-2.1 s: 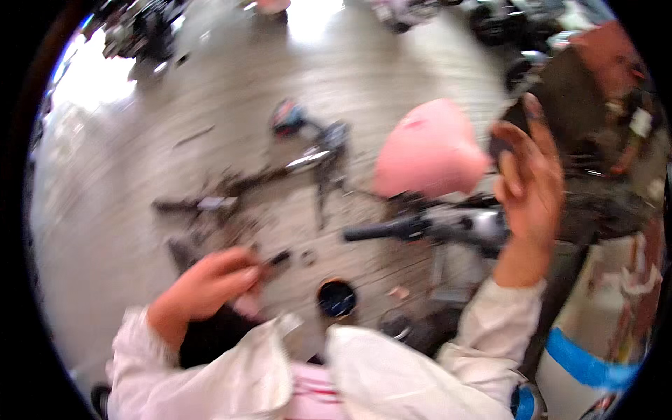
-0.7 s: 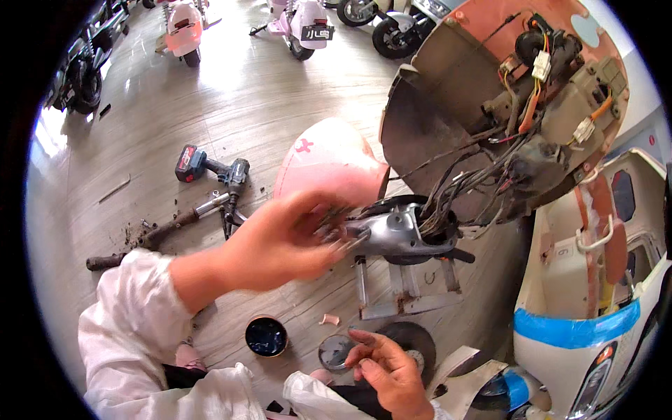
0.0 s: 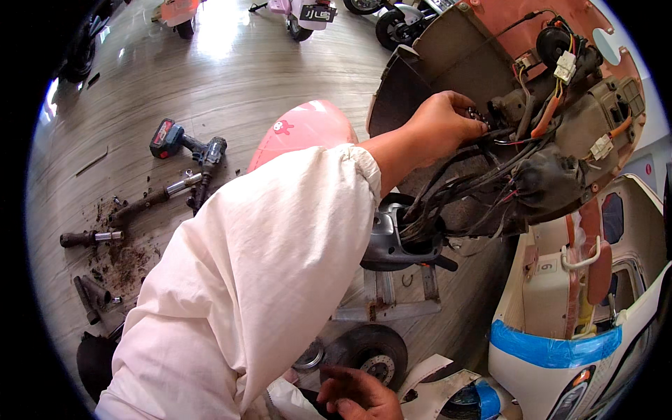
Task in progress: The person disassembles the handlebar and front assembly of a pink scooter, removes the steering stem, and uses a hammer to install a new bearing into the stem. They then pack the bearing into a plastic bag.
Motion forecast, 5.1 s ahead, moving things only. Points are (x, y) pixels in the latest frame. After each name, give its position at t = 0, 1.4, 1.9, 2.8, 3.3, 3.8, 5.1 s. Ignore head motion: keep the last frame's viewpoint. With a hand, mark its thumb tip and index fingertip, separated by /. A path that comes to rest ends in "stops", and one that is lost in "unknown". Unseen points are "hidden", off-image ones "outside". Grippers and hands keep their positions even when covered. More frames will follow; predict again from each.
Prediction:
black caged ball bearing ring: (476, 117) (478, 117) (473, 115) (446, 106) (478, 109) (490, 111) hidden
left hand: (485, 127)/(473, 112) (482, 121)/(475, 105) (470, 123)/(463, 103) (451, 126)/(451, 114) (483, 118)/(488, 118) (491, 119)/(485, 116) (499, 116)/(496, 121)
right hand: (333, 399)/(325, 365) (346, 397)/(336, 366) (346, 398)/(334, 367) (349, 398)/(336, 367) (351, 399)/(337, 367) (358, 393)/(344, 360) (362, 391)/(347, 360)

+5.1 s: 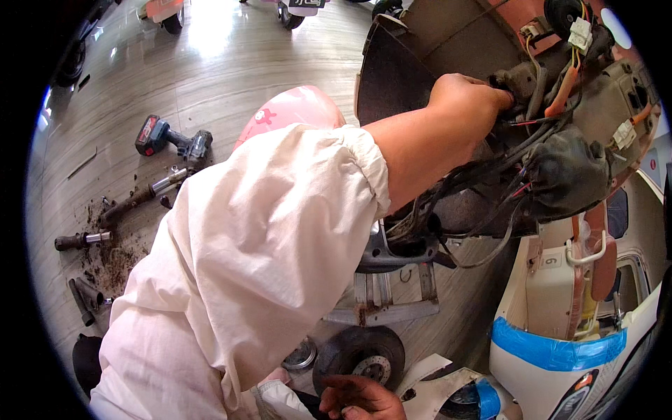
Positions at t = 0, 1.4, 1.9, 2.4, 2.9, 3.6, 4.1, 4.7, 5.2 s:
left hand: (505, 96)/(502, 102) (116, 233)/(113, 230) (111, 236)/(123, 235) (60, 257)/(72, 255) (104, 326)/(95, 312) (105, 338)/(111, 346) (102, 343)/(107, 356) (104, 338)/(110, 352) (95, 344)/(102, 353)
right hand: (340, 410)/(326, 375) (281, 364)/(276, 344) (272, 357)/(273, 340) (281, 358)/(277, 347) (295, 352)/(291, 349) (301, 354)/(304, 343) (277, 362)/(275, 344) (266, 355)/(257, 347) (268, 346)/(254, 342)

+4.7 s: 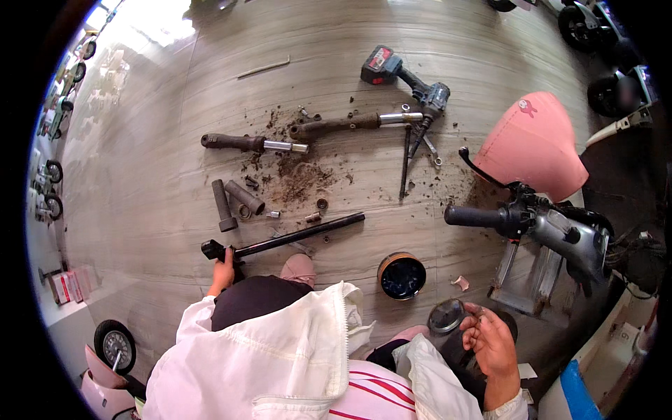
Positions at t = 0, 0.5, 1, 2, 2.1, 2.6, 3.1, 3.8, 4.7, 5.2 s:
brass-colored bearing race ring: (244, 211) (244, 211) (244, 211) (244, 211) (244, 212) (245, 220) (262, 213) (258, 221) (257, 206) outside
left hand: (231, 246)/(226, 259) (212, 249)/(212, 257) (227, 248)/(227, 257) (250, 219)/(237, 201) (251, 220)/(239, 204) (235, 220)/(256, 213) (252, 213)/(272, 202) (245, 219)/(257, 213) (234, 202)/(246, 197) (156, 50)/(210, 31)
right hand: (484, 317)/(470, 307) (489, 309)/(470, 302) (493, 310)/(479, 303) (492, 312)/(480, 306) (492, 312)/(479, 307) (490, 310)/(477, 305) (459, 311)/(451, 305) (406, 314)/(412, 283) (395, 299)/(399, 291) (614, 313)/(640, 271)

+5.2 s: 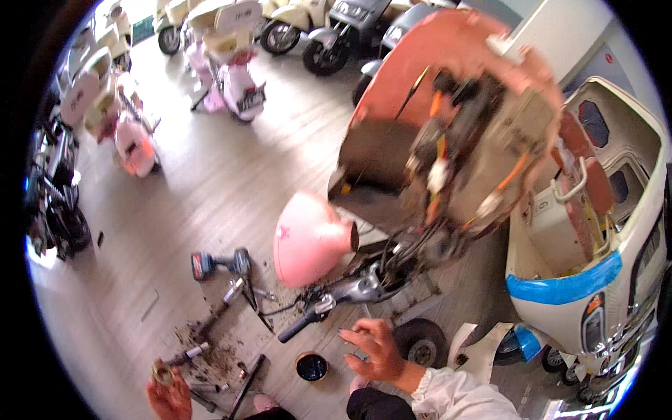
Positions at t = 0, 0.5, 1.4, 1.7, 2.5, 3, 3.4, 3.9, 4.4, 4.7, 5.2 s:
brass-colored bearing race ring: (162, 374) hidden hidden hidden hidden hidden hidden hidden hidden (103, 406) hidden
right hand: (347, 355)/(344, 333) (551, 259)/(549, 215) (456, 101)/(467, 83) (461, 115)/(472, 101) (482, 88)/(492, 71) (478, 96)/(501, 76) (486, 87)/(490, 84) (480, 108)/(481, 105) (488, 100)/(485, 99) (492, 86)/(488, 85) (505, 87)/(507, 87)

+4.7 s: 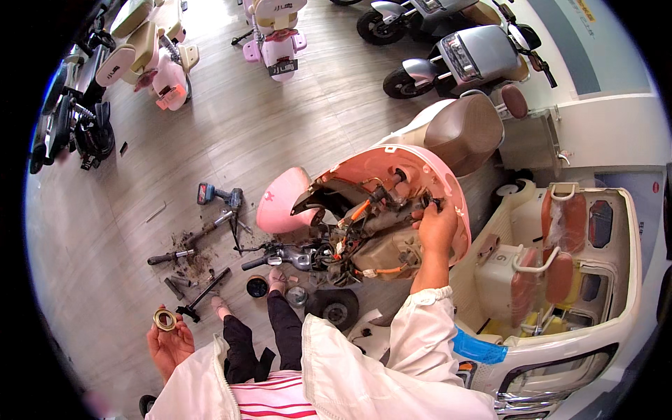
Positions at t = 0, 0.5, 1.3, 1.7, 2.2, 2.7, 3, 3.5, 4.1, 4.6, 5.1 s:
brass-colored bearing race ring: (165, 319) (165, 321) (164, 321) (160, 323) (159, 323) (158, 323) (156, 323) (158, 324) (159, 327) (166, 323) (204, 310)
left hand: (153, 323)/(160, 304) (154, 324)/(161, 305) (152, 325)/(159, 305) (148, 327)/(154, 308) (147, 325)/(154, 307) (146, 325)/(153, 308) (144, 326)/(151, 309) (144, 325)/(152, 308) (145, 329)/(153, 312) (152, 326)/(162, 309) (187, 321)/(203, 291)
right hand: (431, 202)/(435, 194) (438, 211)/(436, 215) (430, 205)/(437, 201) (419, 210)/(431, 203) (414, 211)/(440, 198) (398, 225)/(424, 210) (419, 223)/(419, 212) (384, 217)/(418, 196) (431, 208)/(426, 200) (383, 220)/(413, 207) (326, 276)/(339, 244)

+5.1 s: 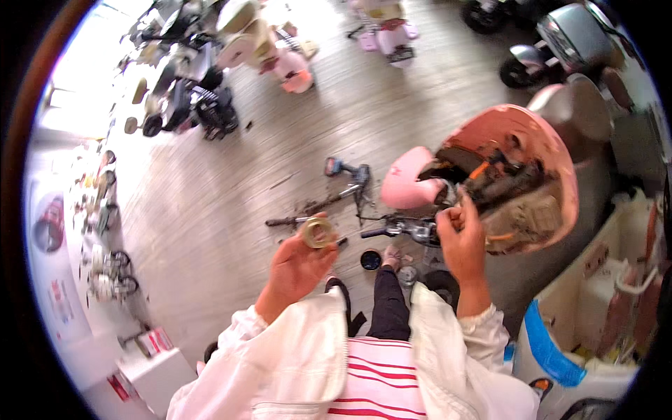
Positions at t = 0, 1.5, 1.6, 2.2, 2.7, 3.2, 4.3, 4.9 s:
brass-colored bearing race ring: (317, 232) (258, 285) (257, 285) (256, 286) (255, 285) (264, 283) stops
left hand: (297, 237)/(321, 217) (246, 287)/(259, 275) (247, 287)/(259, 275) (243, 288)/(255, 276) (244, 287)/(257, 275) (251, 285)/(265, 272) (252, 288)/(264, 277) (255, 288)/(269, 275)
right hand: (439, 217)/(455, 191) (516, 185)/(538, 161) (515, 182)/(543, 159) (503, 167)/(530, 161) (509, 177)/(541, 167) (478, 226)/(425, 203) (530, 173)/(539, 160) (436, 222)/(436, 204)

